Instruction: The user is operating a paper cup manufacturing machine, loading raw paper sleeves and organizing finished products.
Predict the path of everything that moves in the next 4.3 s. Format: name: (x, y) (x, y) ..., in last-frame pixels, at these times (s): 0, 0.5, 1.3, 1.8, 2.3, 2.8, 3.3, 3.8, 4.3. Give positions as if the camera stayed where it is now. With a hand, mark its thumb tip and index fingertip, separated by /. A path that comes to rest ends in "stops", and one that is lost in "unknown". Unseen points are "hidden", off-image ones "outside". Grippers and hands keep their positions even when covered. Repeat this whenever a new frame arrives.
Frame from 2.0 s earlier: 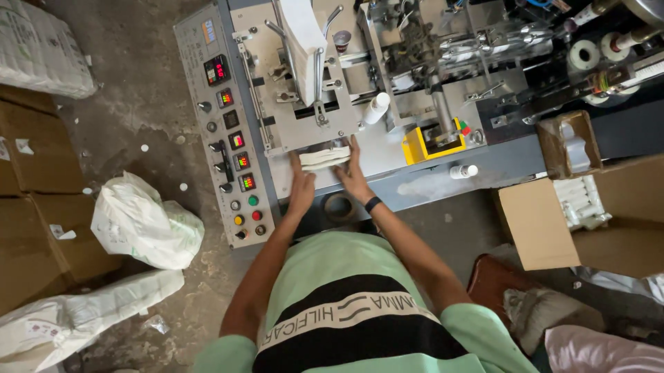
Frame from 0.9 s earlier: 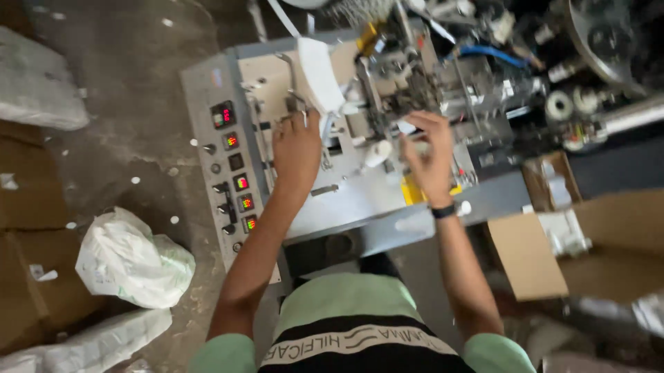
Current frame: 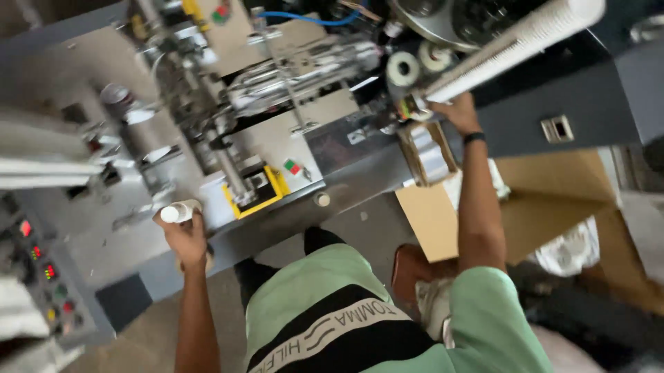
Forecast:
short stack of white paper cups: (178, 212) (129, 240) stops
long stack of nested white paper cups: (514, 50) outside (246, 254) (153, 332) (131, 341) (118, 348) (154, 331) (154, 318) (164, 304)
short stack of white paper cups: hidden hidden hidden (142, 215) (144, 233) stops
left hand: (195, 210)/(171, 203) (187, 235)/(161, 242) (247, 347)/(236, 318) (133, 305)/(141, 275) (122, 315)/(103, 292) (93, 340)/(107, 307) (154, 319)/(161, 295) (161, 319)/(151, 293) (148, 322)/(177, 302)
right hand: (431, 104)/(435, 86) (556, 33)/outside (285, 169)/(262, 155) (135, 235)/(144, 198) (151, 249)/(147, 225) (130, 254)/(119, 241) (157, 246)/(160, 222) (161, 277)/(164, 256) (152, 316)/(146, 288)

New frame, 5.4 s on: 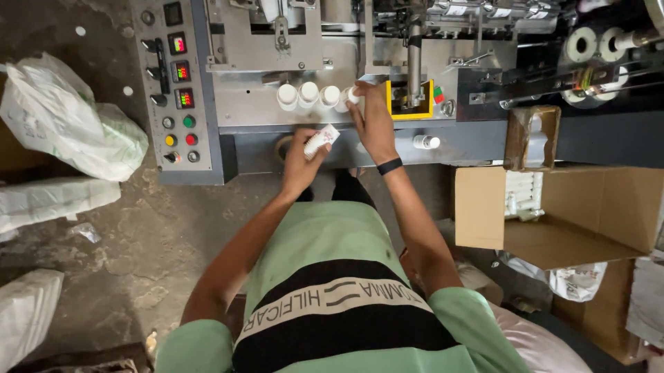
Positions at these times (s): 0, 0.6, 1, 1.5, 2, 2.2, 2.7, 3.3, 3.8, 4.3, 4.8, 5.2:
long stack of nested white paper cups: (321, 140) (399, 150) (423, 144) (364, 156) (377, 107) (375, 105) (365, 98) stops
small stack of a few paper cups: (426, 142) (426, 142) (398, 148) (361, 156) (323, 164) (329, 160) (356, 156) (382, 127) (446, 135) (430, 124) stops
left hand: (328, 146)/(316, 133) (385, 172)/(383, 137) (377, 184)/(366, 162) (340, 168)/(348, 168) (322, 162)/(316, 157) (329, 160)/(324, 153) (352, 152)/(352, 150) (360, 134)/(359, 133) (409, 173)/(398, 170) (429, 183)/(419, 178) (476, 163)/(474, 149) (516, 143)/(508, 137)
right hand: (348, 104)/(359, 88) (401, 153)/(401, 144) (414, 148)/(424, 139) (375, 166)/(369, 143) (368, 117)/(383, 95) (366, 118)/(384, 92) (375, 143)/(387, 125) (394, 124)/(412, 103) (441, 134)/(447, 131) (527, 137)/(533, 135) (544, 131)/(541, 129) (583, 131)/(584, 125)

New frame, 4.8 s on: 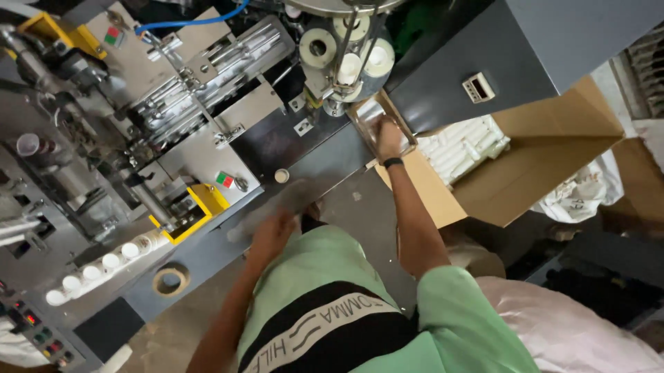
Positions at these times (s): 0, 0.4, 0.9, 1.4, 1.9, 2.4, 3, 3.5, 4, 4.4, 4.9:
long stack of nested white paper cups: (139, 247) (139, 247) (139, 247) (139, 247) (139, 247) (139, 247) (177, 282) (180, 315) hidden hidden hidden
clear plastic sleeve: (376, 119) (288, 191) (233, 250) (170, 298) (117, 326) (130, 294) (177, 285) (177, 308) hidden hidden hidden
left hand: (295, 222)/(289, 208) (275, 214)/(273, 207) (221, 246)/(223, 244) (157, 300)/(170, 301) (98, 346)/(96, 350) (140, 302)/(136, 292) (183, 293)/(178, 276) (169, 285)/(170, 268) (295, 243)/(291, 229) (305, 240)/(296, 224) (309, 237)/(299, 219)
right hand: (371, 127)/(369, 126) (312, 175)/(307, 170) (226, 259)/(210, 236) (161, 297)/(172, 289) (151, 323)/(146, 323) (135, 301)/(132, 288) (170, 319)/(167, 308) (168, 290)/(165, 283) (385, 162)/(385, 148) (388, 144)/(390, 129) (390, 138)/(393, 135)

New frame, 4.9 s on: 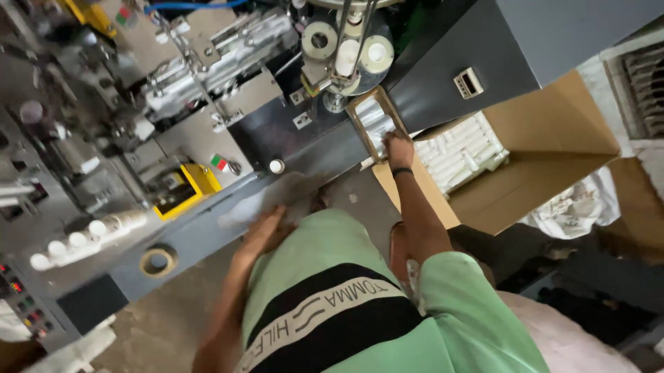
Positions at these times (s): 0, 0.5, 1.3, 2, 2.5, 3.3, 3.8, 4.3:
short stack of white paper cups: (114, 225) (114, 225) (114, 225) (114, 225) (114, 225) (143, 227) (144, 318) (152, 305)
clear plastic sleeve: (379, 126) (316, 162) (203, 232) (87, 286) (122, 258) (143, 235) (139, 320) (144, 294)
left hand: (293, 224)/(285, 207) (302, 188)/(286, 164) (197, 242)/(197, 239) (76, 308)/(63, 312) (122, 277)/(118, 276) (123, 263)/(119, 254) (152, 301)/(147, 285) (137, 279)/(143, 269)
right hand: (384, 137)/(387, 135) (327, 152)/(330, 150) (194, 239)/(193, 215) (119, 293)/(118, 293) (138, 272)/(136, 264) (171, 220)/(174, 218) (117, 340)/(113, 332) (125, 291)/(122, 262)

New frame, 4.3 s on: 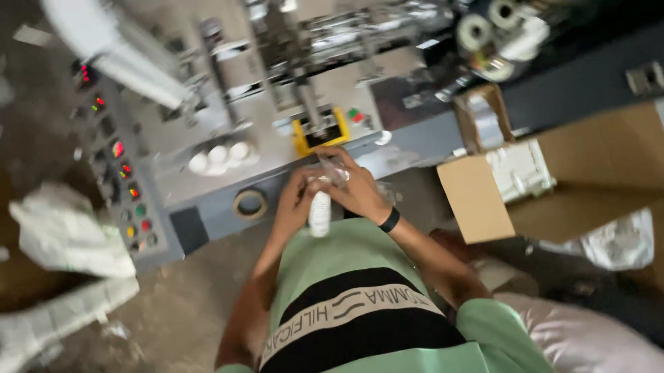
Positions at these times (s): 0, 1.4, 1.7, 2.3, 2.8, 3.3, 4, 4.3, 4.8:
short stack of white paper cups: (242, 153) (242, 153) (242, 153) (253, 166) (283, 217) (374, 180) hidden hidden hidden
clear plastic sleeve: hidden (312, 176) (283, 198) (257, 169) (283, 214) (373, 179) hidden hidden hidden
clear plastic sleeve: hidden hidden hidden hidden hidden hidden (409, 159) (376, 174) (292, 194)
left hand: (315, 184)/(315, 178) (306, 181)/(301, 186) (279, 196)/(284, 198) (254, 188)/(254, 178) (287, 201)/(289, 188) (361, 172)/(362, 167) (381, 153)/(377, 168) (353, 165)/(352, 179) (286, 200)/(287, 197)
right hand: (320, 187)/(322, 160) (324, 182)/(324, 181) (293, 204)/(286, 204) (270, 171)/(264, 159) (276, 220)/(269, 211) (381, 191)/(376, 159) (441, 155)/(444, 149) (384, 165)/(384, 142) (290, 187)/(292, 184)

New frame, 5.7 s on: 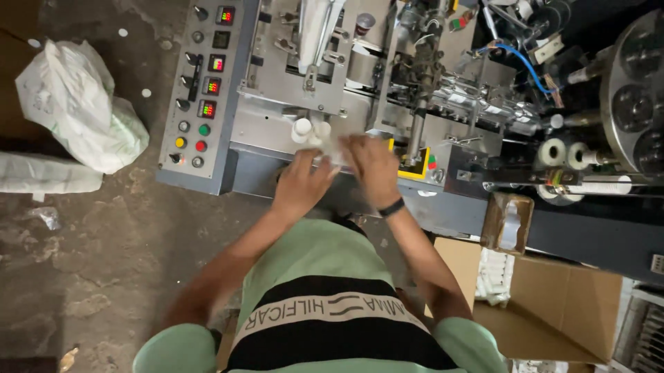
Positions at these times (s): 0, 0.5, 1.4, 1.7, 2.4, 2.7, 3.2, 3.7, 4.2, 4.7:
short stack of white paper cups: (321, 132) (330, 157) (464, 215) hidden hidden hidden hidden hidden hidden hidden
small stack of a few paper cups: (426, 193) (426, 193) (426, 193) (426, 193) (426, 193) hidden hidden hidden (280, 176) (297, 170)
clear plastic sleeve: (332, 152) (330, 160) (465, 215) hidden hidden hidden hidden hidden hidden hidden
medium stack of white paper cups: (600, 185) (600, 185) (600, 185) (600, 185) (614, 186) (533, 207) (414, 185) (377, 209) (332, 139) (314, 132)
left hand: (332, 170)/(325, 163) (316, 180)/(321, 166) (451, 200)/(444, 204) (483, 242)/(481, 230) (580, 193)/(570, 163) (518, 179)/(517, 188) (396, 204)/(385, 206) (360, 201)/(357, 201) (284, 176)/(277, 171) (291, 166)/(286, 165)
right hand: (343, 155)/(341, 143) (335, 179)/(335, 175) (474, 215)/(487, 196) (555, 229)/(562, 224) (647, 213)/outside (517, 215)/(523, 195) (408, 193)/(411, 187) (380, 221)/(378, 198) (321, 151)/(329, 133) (312, 137)/(322, 115)

